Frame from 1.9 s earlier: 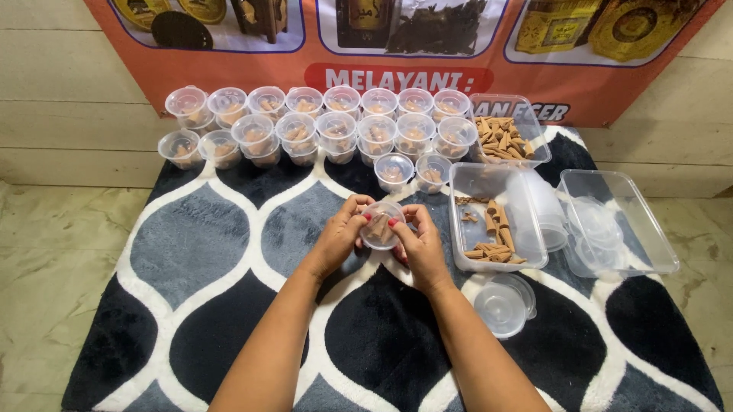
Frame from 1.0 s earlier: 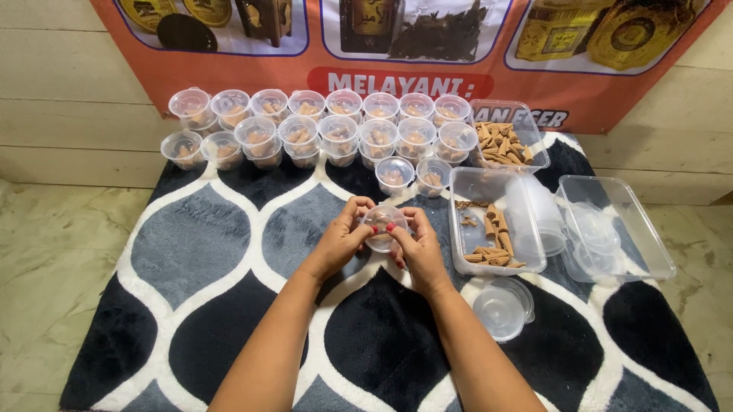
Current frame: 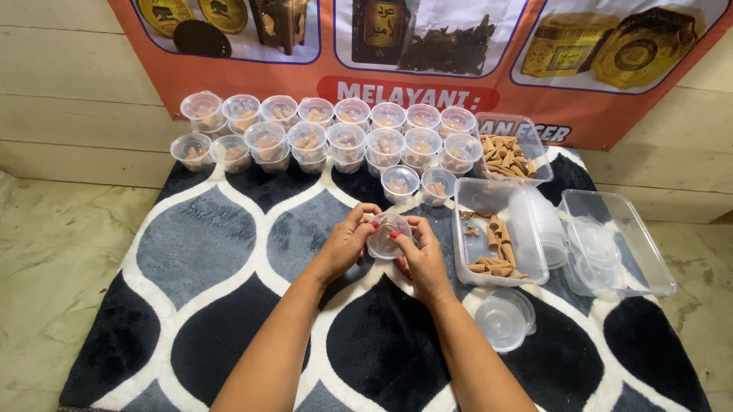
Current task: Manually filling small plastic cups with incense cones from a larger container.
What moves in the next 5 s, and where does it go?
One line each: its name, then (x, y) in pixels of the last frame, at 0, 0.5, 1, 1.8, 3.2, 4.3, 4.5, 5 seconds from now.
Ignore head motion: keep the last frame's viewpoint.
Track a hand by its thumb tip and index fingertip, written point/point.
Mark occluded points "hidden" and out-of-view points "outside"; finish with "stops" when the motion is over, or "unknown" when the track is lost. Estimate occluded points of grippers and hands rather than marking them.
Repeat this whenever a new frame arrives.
left hand: (374, 227)/(382, 218) (375, 223)/(381, 216) (375, 227)/(383, 216) (377, 231)/(380, 216) (373, 229)/(381, 220) (377, 224)/(383, 214) (383, 215)/(386, 216) (390, 216)/(389, 221)

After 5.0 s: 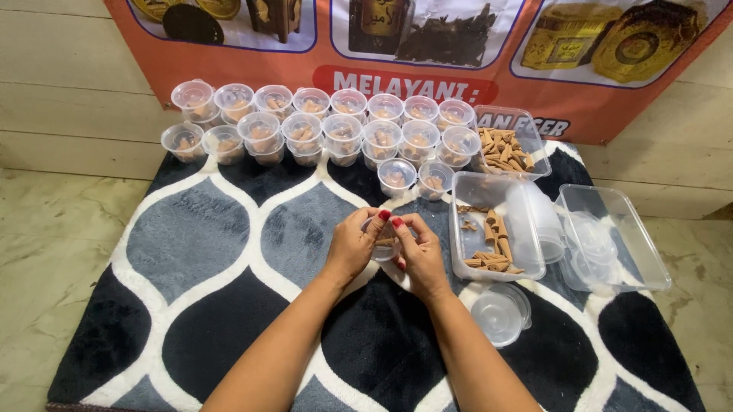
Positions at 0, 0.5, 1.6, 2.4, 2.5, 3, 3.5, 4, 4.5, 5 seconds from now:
lidded clear plastic cup of incense cones: (384, 238) (389, 221) (362, 207) (356, 173) stops
open clear plastic cup: (549, 246) (549, 246) (549, 246) (549, 246) (549, 246) (549, 246) (548, 240) (564, 270) (421, 244) (413, 254)
left hand: (388, 211)/(387, 216) (373, 209)/(374, 205) (376, 230)/(349, 191) (350, 209)/(324, 170) (348, 212)/(325, 171) (338, 210)/(324, 179) (338, 209)/(330, 180) (339, 214)/(325, 184) (443, 274)/(421, 209) (430, 279)/(418, 221)
right hand: (396, 222)/(390, 227) (412, 212)/(404, 216) (396, 217)/(393, 215) (388, 226)/(388, 223) (386, 226)/(386, 223) (425, 239)/(421, 237) (548, 244)/(551, 245) (581, 255)/(572, 254) (439, 239)/(442, 228) (483, 218)/(477, 213)

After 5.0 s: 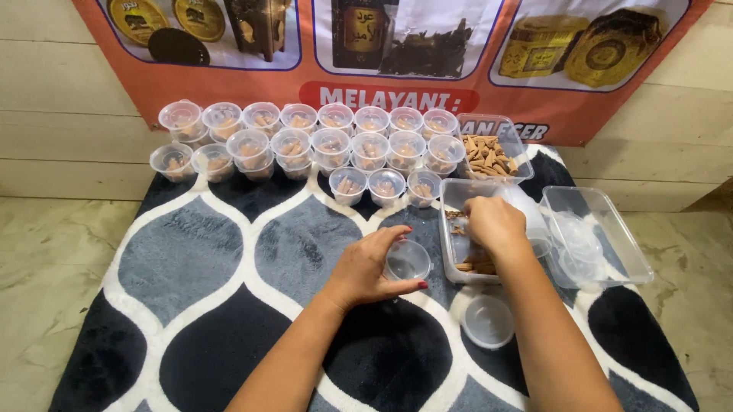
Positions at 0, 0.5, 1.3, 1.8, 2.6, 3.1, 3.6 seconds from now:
brown incense cone: hidden hidden hidden hidden (467, 230) (399, 271) (398, 271)
left hand: (424, 286)/(410, 229) (401, 302)/(402, 227) (400, 299)/(408, 246) stops
right hand: (472, 222)/(467, 218) (470, 244)/(464, 244) (418, 280)/(413, 282) (468, 241)/(462, 243) (483, 235)/(480, 234) (418, 280)/(419, 286) (413, 275)/(416, 278)

